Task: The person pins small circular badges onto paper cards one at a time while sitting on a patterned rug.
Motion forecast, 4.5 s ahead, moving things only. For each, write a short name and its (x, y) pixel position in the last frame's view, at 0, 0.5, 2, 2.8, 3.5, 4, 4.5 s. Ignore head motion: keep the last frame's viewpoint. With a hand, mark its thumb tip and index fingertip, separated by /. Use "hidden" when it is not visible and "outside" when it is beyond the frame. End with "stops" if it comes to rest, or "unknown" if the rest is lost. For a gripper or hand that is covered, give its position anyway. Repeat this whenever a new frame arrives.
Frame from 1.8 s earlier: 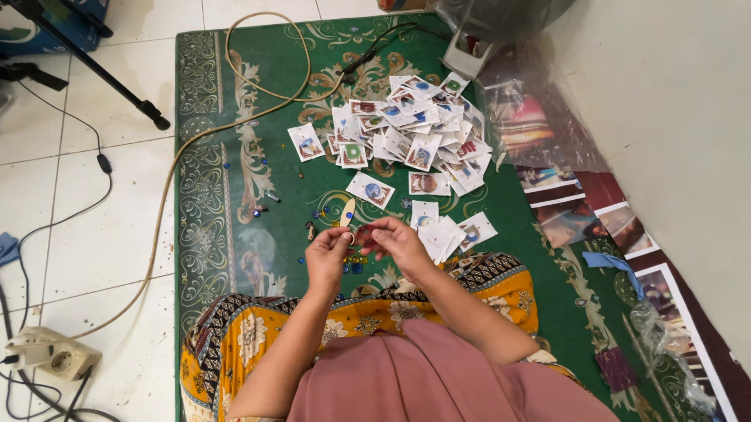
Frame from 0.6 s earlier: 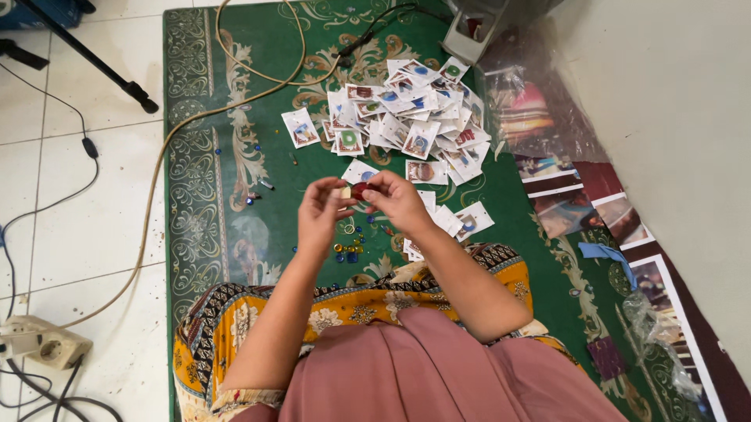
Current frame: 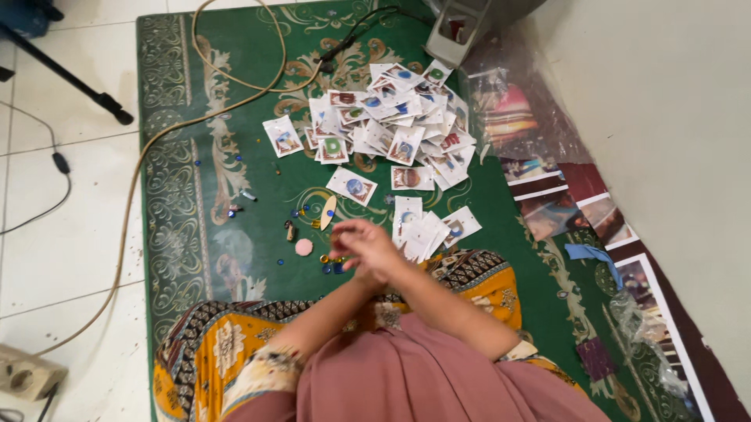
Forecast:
red round badge: (338, 243) (335, 257) (368, 224) (365, 207) (367, 203) (361, 196) (361, 202)
white printed card packet: (425, 236) (425, 236) (362, 244) (351, 251) (349, 246) (351, 241) (350, 235)
left hand: (393, 268)/(391, 260) (421, 252)/(411, 225) (344, 224)/(366, 219) (314, 224)/(365, 227) (325, 216)/(362, 225) (324, 215)/(369, 230) (337, 222)/(364, 215)
right hand: (344, 235)/(338, 226) (338, 251)/(331, 242) (372, 217)/(364, 208) (377, 208)/(363, 191) (370, 201)/(362, 185) (360, 194)/(365, 171) (365, 205)/(366, 188)

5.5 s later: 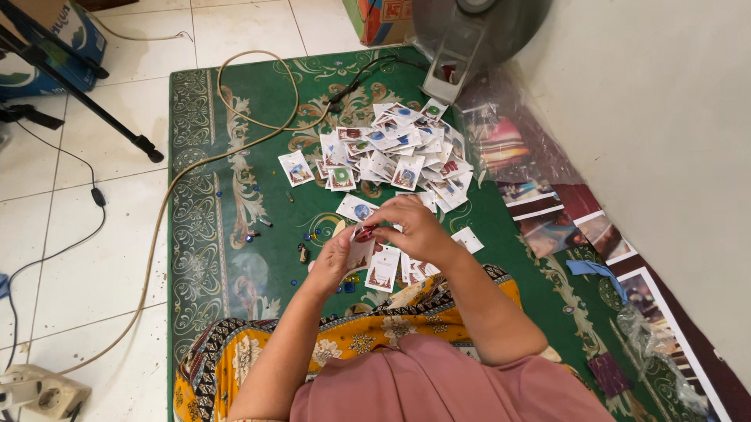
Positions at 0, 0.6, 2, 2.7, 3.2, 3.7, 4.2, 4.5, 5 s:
red round badge: (365, 233) (365, 238) (362, 255) (357, 241) (354, 242) (359, 247) (359, 276) (361, 270) (377, 224)
white printed card packet: (359, 250) (365, 255) (361, 258) (357, 240) (355, 240) (355, 234) (359, 265) (361, 260) (377, 214)
left hand: (348, 238)/(376, 227) (347, 231)/(376, 232) (333, 221)/(370, 227) (349, 200)/(364, 202) (344, 205)/(356, 206) (344, 212)/(353, 220) (357, 249)/(352, 252) (343, 243)/(349, 249) (329, 248)/(342, 250)
right hand: (372, 231)/(368, 224) (371, 238)/(362, 231) (361, 249)/(356, 239) (358, 221)/(350, 209) (356, 221)/(350, 211) (354, 219)/(361, 209) (357, 249)/(361, 247) (368, 238)/(364, 239) (386, 215)/(390, 217)

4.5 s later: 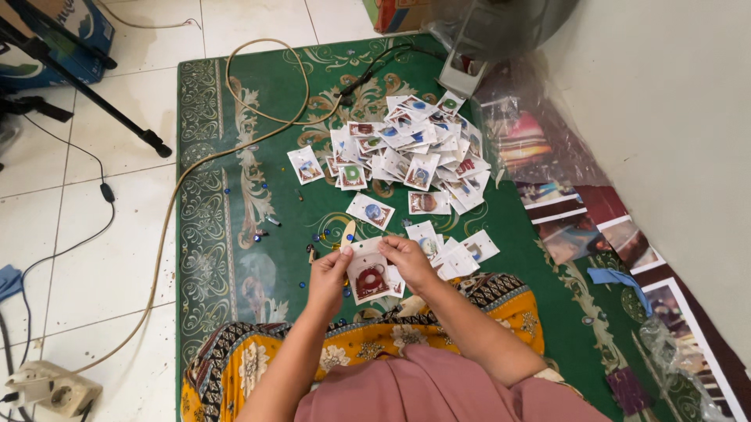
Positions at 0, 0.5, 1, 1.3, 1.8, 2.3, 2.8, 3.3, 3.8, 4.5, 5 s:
red round badge: (370, 280) (388, 230) (422, 169) (418, 174) stops
white printed card packet: (370, 271) (388, 220) (430, 168) stops
white printed card packet: (395, 281) (395, 281) (395, 281) (395, 281) (395, 281) (395, 281) (395, 281) (395, 281) (391, 281) (333, 268) (327, 273)
left hand: (352, 249)/(358, 255) (337, 252)/(351, 253) (381, 326)/(372, 326) (376, 355)/(371, 352) (384, 339)/(376, 344) (372, 316)/(367, 319) (337, 297)/(340, 290) (367, 296)/(368, 296) (389, 280)/(376, 265) (321, 247)/(327, 245) (305, 248)/(338, 252)
right hand: (378, 245)/(374, 246) (398, 218)/(402, 221) (437, 177)/(433, 179) (397, 238)/(397, 232) (386, 260)/(382, 260) (375, 256)/(372, 251) (359, 284)/(356, 273) (371, 264)/(365, 256) (377, 253)/(373, 238) (409, 241)/(403, 236) (399, 255)/(399, 252)

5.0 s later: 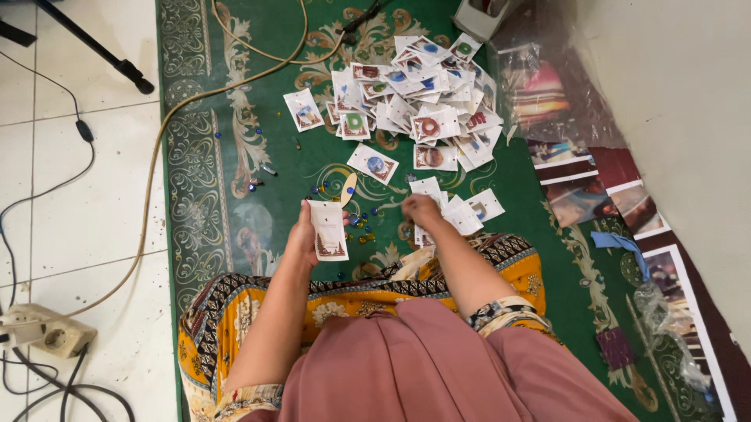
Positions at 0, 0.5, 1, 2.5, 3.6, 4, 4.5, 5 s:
white printed card packet: (329, 230) (331, 233) (349, 230) (382, 237) (387, 233) (387, 234) (387, 229) (390, 222)
small beaded brooch: hidden hidden (384, 195) (380, 209) (387, 222) stops
left hand: (304, 202)/(339, 208) (309, 203)/(341, 211) (329, 191)/(356, 197) (370, 188)/(387, 187) (364, 183)/(384, 195) (365, 186)/(385, 197) (370, 185)/(380, 181) (377, 187)/(373, 190)
right hand: (402, 213)/(402, 211) (401, 207)/(399, 201) (387, 188)/(384, 182) (393, 197)/(384, 197) (380, 211)/(383, 207) (385, 213)/(386, 205) (379, 206)/(375, 188) (379, 199)/(387, 186)

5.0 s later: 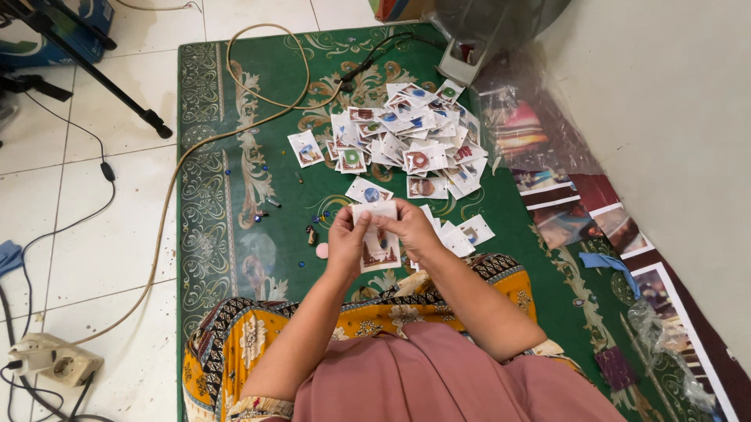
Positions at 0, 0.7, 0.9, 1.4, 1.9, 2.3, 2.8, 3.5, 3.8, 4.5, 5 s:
white printed card packet: (378, 237) (376, 226) (375, 216) (374, 197) (427, 139) (433, 154) stops
small beaded brooch: (383, 240) (381, 226) (378, 216) (377, 193) (428, 137) (432, 156) stops
card packet with pale blue badge: hidden hidden hidden (418, 207) (418, 207) (418, 207) (416, 211) (394, 220) (413, 191) stops
left hand: (368, 210)/(366, 213) (357, 213)/(361, 218) (353, 212)/(358, 217) (338, 220)/(353, 219) (368, 242)/(373, 240) (406, 346)/(413, 366) (362, 252)/(366, 259) (379, 244)/(378, 241) (374, 257)/(375, 257) (328, 264)/(334, 269) (325, 261)/(329, 264)
right hand: (371, 221)/(378, 209) (385, 208)/(382, 213) (393, 208)/(386, 210) (393, 213)/(387, 214) (444, 155)/(442, 157) (427, 201)/(423, 203) (420, 212)/(422, 208) (401, 214)/(403, 209) (433, 226)/(432, 213) (369, 241)/(365, 240) (366, 242)/(365, 242)

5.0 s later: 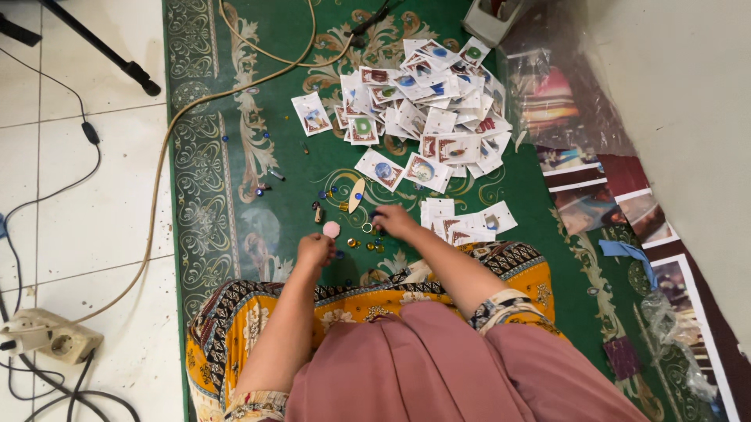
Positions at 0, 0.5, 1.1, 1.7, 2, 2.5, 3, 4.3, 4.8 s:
pink round badge: (331, 230) (331, 230) (327, 227) (371, 213) (383, 216) (392, 216) (433, 196) hidden hidden
white printed card packet: (440, 213) (440, 213) (440, 213) (440, 213) (440, 213) (440, 213) (440, 213) (420, 206) (388, 233)
left hand: (328, 240)/(332, 243) (317, 240)/(323, 243) (315, 240)/(319, 244) (365, 219)/(363, 217) (372, 220)/(372, 212) (378, 219)/(378, 212) (336, 213)/(348, 228) (355, 239)/(361, 241) (373, 212)/(384, 215)
right hand: (373, 222)/(372, 222) (379, 216)/(379, 221) (337, 242)/(327, 230) (376, 205)/(372, 203) (387, 205)/(380, 201) (397, 205)/(388, 200) (432, 173)/(427, 180) (420, 202)/(425, 186) (392, 219)/(395, 200)

